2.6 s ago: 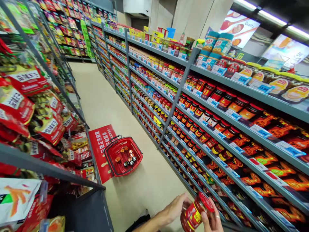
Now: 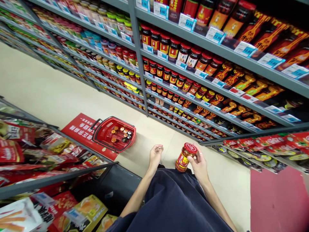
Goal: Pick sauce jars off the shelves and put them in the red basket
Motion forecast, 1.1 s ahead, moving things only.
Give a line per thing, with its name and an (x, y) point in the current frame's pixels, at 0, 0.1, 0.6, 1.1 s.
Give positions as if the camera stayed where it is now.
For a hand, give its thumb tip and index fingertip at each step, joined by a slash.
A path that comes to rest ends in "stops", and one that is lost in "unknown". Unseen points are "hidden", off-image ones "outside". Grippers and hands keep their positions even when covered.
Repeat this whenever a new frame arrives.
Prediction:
left hand: (163, 147)/(162, 148) (162, 148)/(160, 148) (162, 151)/(155, 154) (183, 161)/(183, 156)

